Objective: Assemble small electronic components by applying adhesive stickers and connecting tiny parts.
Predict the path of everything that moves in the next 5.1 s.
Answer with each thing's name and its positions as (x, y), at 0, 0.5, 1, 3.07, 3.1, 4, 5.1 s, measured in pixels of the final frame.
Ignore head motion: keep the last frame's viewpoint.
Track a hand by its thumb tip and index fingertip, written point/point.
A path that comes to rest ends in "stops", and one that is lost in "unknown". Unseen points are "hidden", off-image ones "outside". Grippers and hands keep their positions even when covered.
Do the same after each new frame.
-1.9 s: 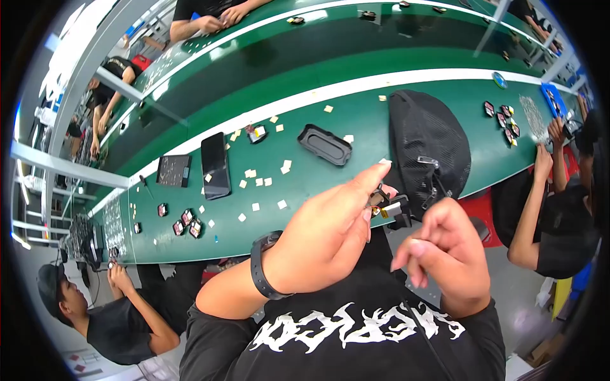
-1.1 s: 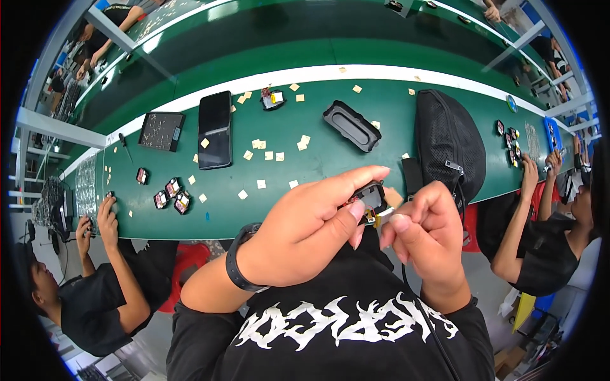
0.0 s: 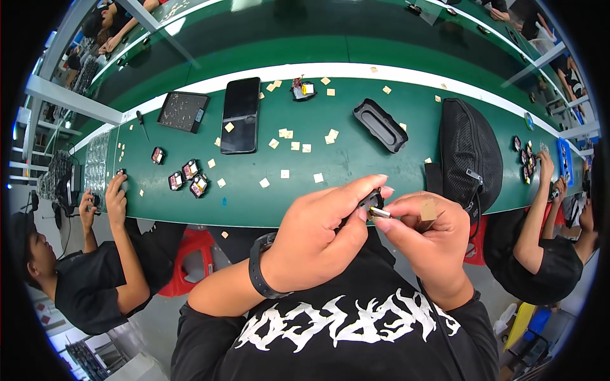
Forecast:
black watch casing with battery and circuit board: (372, 204) (374, 210) (371, 215) (384, 216) (384, 217) (380, 220) (369, 220)
small tan square sticker backing: (429, 210) (403, 225) hidden (406, 257) (406, 257) (440, 194) (475, 223)
left hand: (354, 212)/(382, 176) (352, 226)/(385, 179) (351, 225)/(384, 177) (364, 228)/(396, 199) (363, 228)/(396, 200) (369, 235)/(393, 198) (347, 241)/(380, 189)
right hand: (384, 221)/(387, 215) (377, 221)/(379, 210) (387, 226)/(394, 216) (394, 227)/(403, 217) (394, 227)/(404, 217) (386, 219)/(406, 214) (465, 224)/(460, 227)

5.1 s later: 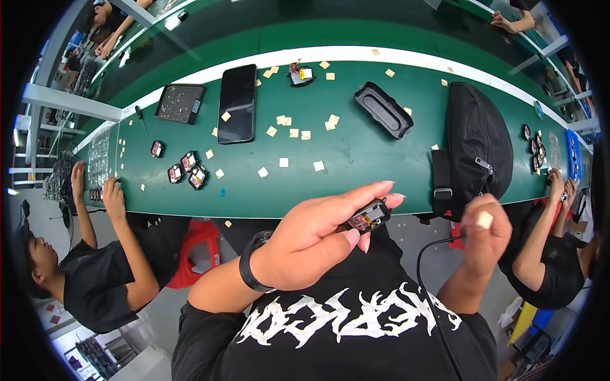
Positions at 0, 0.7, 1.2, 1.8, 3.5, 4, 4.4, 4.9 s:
black watch casing with battery and circuit board: (369, 217) (207, 166) (233, 172) hidden hidden hidden hidden hidden
black watch casing with battery and circuit board: hidden (530, 169) (528, 164) (430, 191) (405, 199) (410, 207) (398, 205) (378, 197)
small tan square sticker backing: hidden hidden hidden (430, 193) (448, 213) (455, 199) (435, 192) hidden
left hand: (347, 237)/(383, 181) (205, 166)/(199, 153) (291, 184)/(284, 162) (420, 205)/(430, 165) (393, 208)/(414, 180) (389, 221)/(417, 187) (388, 213)/(405, 186) (366, 210)/(387, 172)
right hand: (474, 220)/(468, 222) (528, 164)/(534, 165) (518, 167)/(531, 161) (464, 197)/(452, 227) (412, 212)/(417, 207) (407, 212)/(416, 206) (412, 205)/(414, 205) (535, 169)/(538, 172)

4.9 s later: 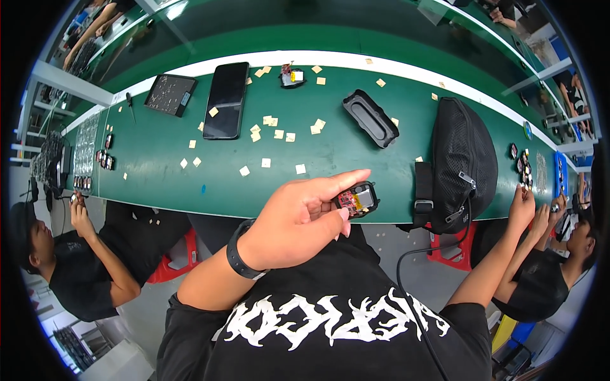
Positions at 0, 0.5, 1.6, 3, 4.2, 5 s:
black watch casing with battery and circuit board: (356, 200) (350, 207) (145, 165) stops
black watch casing with battery and circuit board: hidden hidden (356, 213) (321, 195) (324, 206) (335, 209)
small tan square sticker backing: hidden hidden hidden (317, 194) (343, 210) (353, 211)
left hand: (344, 213)/(367, 176) (328, 218)/(359, 177) (337, 201)/(362, 173) (316, 205)/(330, 176) (317, 215)/(336, 199) (326, 215)/(347, 201)
right hand: (519, 184)/(522, 187) (522, 176)/(527, 180) (393, 224)/(386, 214) (365, 211)/(350, 209) (347, 223)/(356, 215) (346, 221)/(351, 212)

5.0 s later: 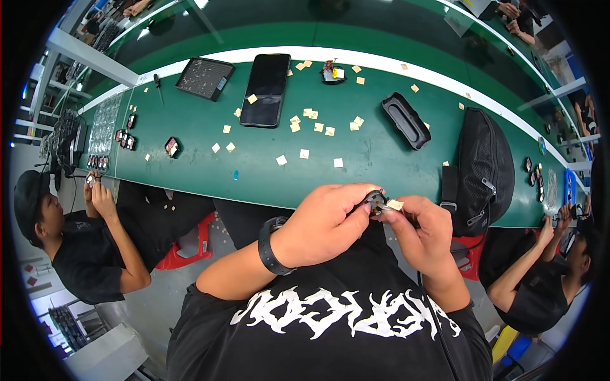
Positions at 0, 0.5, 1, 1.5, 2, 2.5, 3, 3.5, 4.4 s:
black watch casing with battery and circuit board: (375, 203) (382, 210) (378, 214) (386, 217) (392, 220) (387, 222) (384, 227) (391, 239) (393, 240)
metal tweezers: hidden hidden hidden hidden hidden hidden (419, 254) (398, 256) (396, 261)
small tan square sticker backing: (395, 205) (402, 223) (410, 243) (410, 239) (428, 257) (416, 259) (377, 275) stops
left hand: (366, 208)/(385, 197) (370, 221)/(393, 199) (363, 229)/(390, 191) (372, 233)/(398, 193) (377, 234)/(402, 193) (373, 228)/(397, 201) (367, 233)/(396, 207) (369, 241)/(404, 214) (375, 237)/(399, 214)
right hand: (383, 215)/(389, 206) (385, 214)/(396, 206) (390, 237)/(394, 206) (391, 245)/(400, 209) (415, 268)/(438, 244) (418, 265)/(421, 246) (428, 255)/(434, 237) (416, 261)/(418, 248) (416, 263)/(417, 250)

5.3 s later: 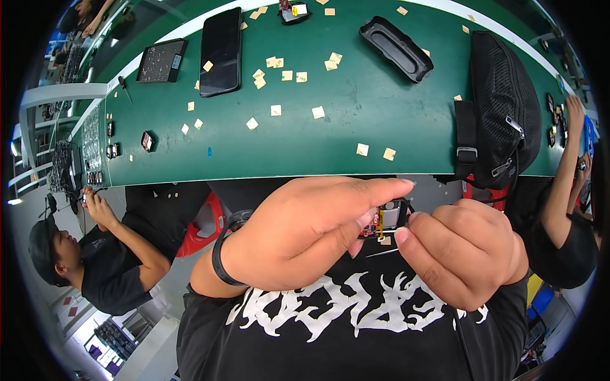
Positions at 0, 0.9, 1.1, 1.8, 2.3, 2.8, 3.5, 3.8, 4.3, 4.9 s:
black watch casing with battery and circuit board: (386, 217) (384, 213) (383, 215) (379, 220) (381, 210) (368, 200) (372, 208) (375, 211) stops
metal tweezers: (390, 241) (393, 234) (390, 237) (384, 243) (381, 229) (381, 230) (394, 228) (385, 230) (383, 234) (377, 231)
left hand: (354, 212)/(398, 182) (361, 210)/(397, 181) (360, 211)/(394, 183) (356, 215)/(394, 190) (357, 212)/(395, 185) (347, 207)/(379, 166) (331, 220)/(385, 175) (334, 220)/(386, 178) (331, 223)/(389, 182) (337, 224)/(393, 186)
right hand: (418, 247)/(414, 229) (420, 236)/(416, 222) (417, 237)/(414, 225) (408, 243)/(407, 235) (407, 231)/(410, 222) (407, 235)/(408, 223) (417, 233)/(420, 220) (407, 234)/(407, 222) (408, 242)/(406, 221) (401, 235)/(399, 223)

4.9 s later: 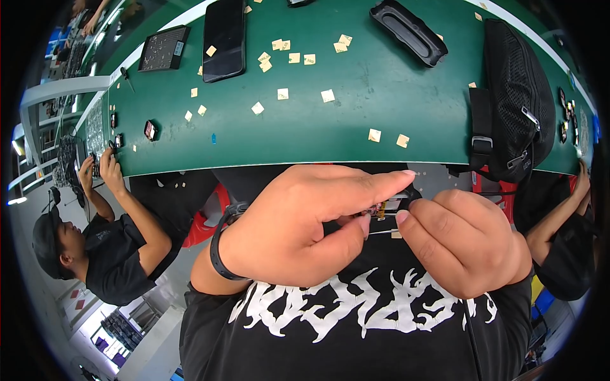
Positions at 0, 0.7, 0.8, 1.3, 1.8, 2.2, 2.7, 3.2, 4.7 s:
black watch casing with battery and circuit board: (387, 206) (374, 191) (374, 197) (377, 203) (364, 196) (365, 190) (385, 214) (388, 223) (189, 129)
metal tweezers: (390, 223) (391, 226) (389, 228) (383, 226) (482, 194) (455, 229) (410, 233) (401, 240) hidden
left hand: (348, 214)/(409, 174) (351, 210)/(385, 155) (342, 213)/(385, 158) (334, 217)/(394, 162) (353, 206)/(379, 164) (357, 202)/(376, 161) (346, 230)/(399, 177) (347, 235)/(406, 185) (189, 135)/(183, 124)
right hand: (415, 227)/(413, 214) (417, 233)/(419, 217) (417, 239)/(411, 217) (413, 243)/(405, 217) (464, 196)/(475, 178) (451, 231)/(461, 217) (433, 241)/(437, 225) (419, 242)/(425, 228) (554, 146)/(564, 151)

